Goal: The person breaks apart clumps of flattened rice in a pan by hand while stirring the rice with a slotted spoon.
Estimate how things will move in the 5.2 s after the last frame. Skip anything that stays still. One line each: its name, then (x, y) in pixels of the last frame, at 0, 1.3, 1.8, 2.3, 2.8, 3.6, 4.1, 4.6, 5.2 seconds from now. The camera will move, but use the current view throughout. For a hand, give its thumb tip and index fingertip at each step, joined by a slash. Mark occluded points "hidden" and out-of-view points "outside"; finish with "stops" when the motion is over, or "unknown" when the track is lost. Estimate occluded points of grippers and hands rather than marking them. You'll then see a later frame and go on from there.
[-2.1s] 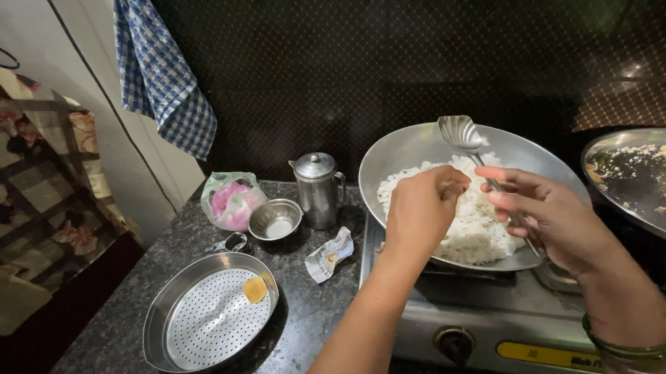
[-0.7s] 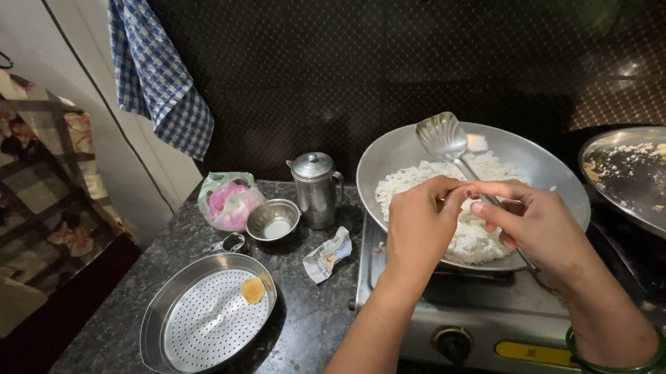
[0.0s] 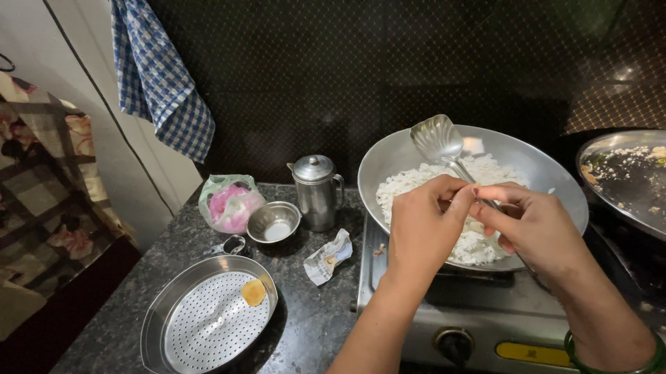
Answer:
steel slotted spoon: (467, 178) (477, 175) (483, 177) (489, 173) (504, 166) (515, 215) (498, 185) (476, 230) (498, 185)
left hand: (470, 189)/(469, 188) (471, 190)/(470, 186) (453, 194)/(460, 178) (454, 185)/(459, 170) (446, 173)/(456, 159) (444, 177)/(454, 166) (433, 175)/(442, 164) (422, 168)/(429, 158) (424, 169)/(430, 157)
right hand: (473, 207)/(468, 197) (482, 198)/(477, 203) (483, 201)/(502, 184) (493, 184)/(498, 171) (529, 168)/(509, 157) (510, 217)/(517, 215) (502, 186)/(506, 197) (482, 228)/(473, 231) (524, 191)/(511, 184)

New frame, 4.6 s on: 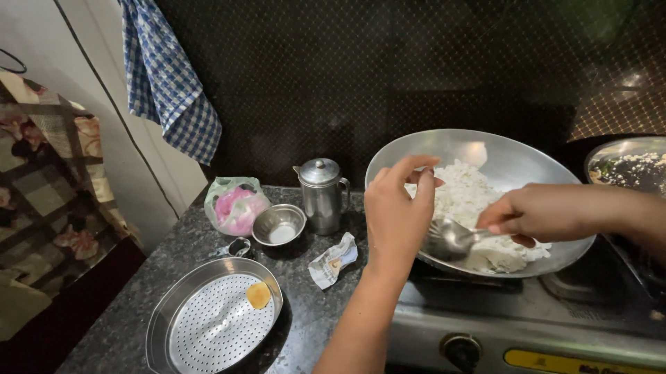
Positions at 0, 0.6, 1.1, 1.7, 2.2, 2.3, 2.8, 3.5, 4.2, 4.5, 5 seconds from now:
steel slotted spoon: (481, 235) (504, 190) (514, 145) (457, 193) (507, 145) (522, 164) (496, 215) (491, 178) (560, 171) (564, 221) (487, 209)
left hand: (428, 171)/(435, 162) (430, 173)/(436, 161) (417, 182)/(430, 168) (413, 176)/(416, 161) (415, 188)/(420, 157) (416, 186)/(416, 158) (419, 185)/(419, 162) (425, 198)/(433, 172) (438, 198)/(442, 172) (431, 198)/(438, 175) (432, 195)/(436, 177)
right hand: (488, 233)/(478, 236) (530, 196)/(516, 189) (531, 153)/(523, 149) (476, 189)/(445, 193) (521, 161)/(511, 146) (521, 168)/(511, 157) (495, 211)/(509, 217) (508, 184)/(510, 180) (591, 196)/(586, 181) (567, 229)/(575, 216) (497, 215)/(504, 227)

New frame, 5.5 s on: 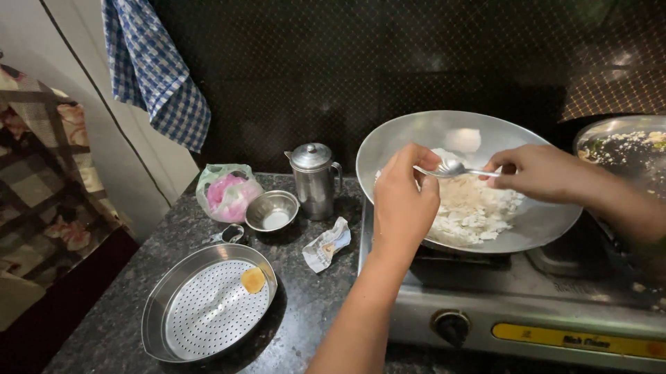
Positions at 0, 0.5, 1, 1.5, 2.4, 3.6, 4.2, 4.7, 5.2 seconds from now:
steel slotted spoon: (481, 172) (489, 199) (490, 206) (490, 206) (490, 206) (490, 206) (490, 206) (486, 198) (485, 194)
left hand: (428, 177)/(430, 162) (470, 192)/(471, 178) (545, 191)/(491, 147) (566, 216)/(561, 228) (550, 236)/(551, 236) (546, 242)/(555, 234) (548, 222)/(548, 227) (519, 183)/(487, 147) (454, 162)/(447, 153)
right hand: (489, 184)/(488, 174) (480, 211)/(476, 186) (517, 184)/(491, 145) (504, 210)/(473, 219) (502, 207)/(474, 221) (500, 203)/(473, 220) (498, 197)/(470, 213) (490, 191)/(489, 144) (492, 199)/(492, 191)

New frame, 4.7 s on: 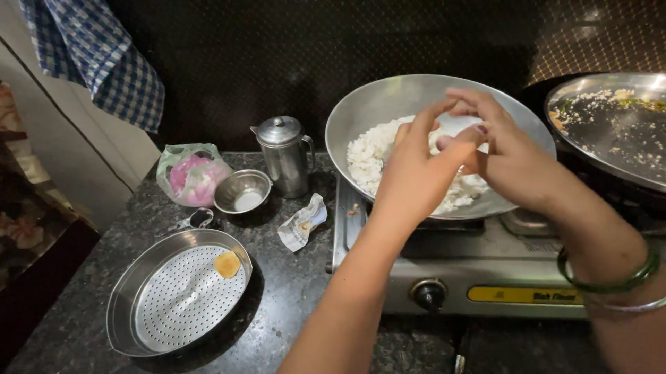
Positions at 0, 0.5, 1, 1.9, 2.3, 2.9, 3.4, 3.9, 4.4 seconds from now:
steel slotted spoon: (446, 153) (448, 153) (484, 112) (451, 169) (455, 123) (492, 111) (410, 107) (462, 113) (470, 126)
left hand: (479, 135)/(449, 102) (415, 120)/(409, 112) (399, 117)/(401, 109) (394, 121)/(395, 112) (388, 115)/(389, 108) (383, 116)/(386, 107) (377, 120)/(379, 112) (371, 117)/(377, 109) (369, 124)/(376, 111)
right hand: (453, 149)/(451, 100) (458, 159)/(458, 151) (511, 128)/(500, 108) (459, 167)/(472, 172) (464, 122)/(473, 139) (517, 109)/(518, 109) (426, 111)/(397, 110) (479, 112)/(459, 113) (472, 131)/(458, 127)

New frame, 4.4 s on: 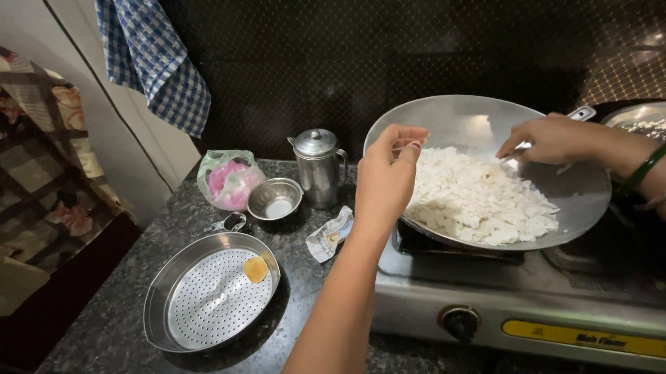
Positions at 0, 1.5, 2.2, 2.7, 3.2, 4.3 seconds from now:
steel slotted spoon: (517, 152) (507, 192) (500, 124) (530, 153) (489, 154) (462, 131)
right hand: (517, 157)/(501, 151) (519, 189)/(517, 183) (527, 123)/(517, 119) (531, 156)/(523, 148) (493, 155)/(499, 171) (462, 139)/(447, 134)

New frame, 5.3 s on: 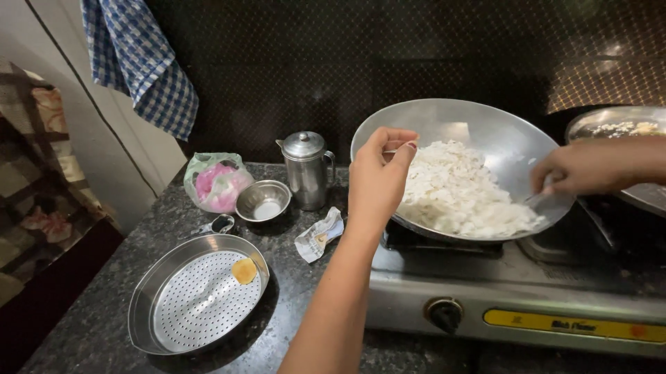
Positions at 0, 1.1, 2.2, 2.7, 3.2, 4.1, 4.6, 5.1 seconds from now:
steel slotted spoon: (541, 191) (491, 156) (478, 168) (530, 138) (456, 131) (504, 153) (475, 172) (465, 194)
left hand: (410, 146)/(412, 137) (415, 144)/(417, 135) (405, 150)/(407, 142) (410, 148)/(411, 141) (400, 147)/(400, 140) (394, 146)/(397, 141) (395, 147)/(397, 141) (397, 142)/(401, 136)
right hand: (543, 197)/(543, 193) (509, 157)/(503, 151) (488, 167)/(495, 185) (541, 152)/(541, 137) (467, 135)/(454, 131) (507, 155)/(492, 153) (479, 171)/(490, 181) (467, 191)/(468, 196)

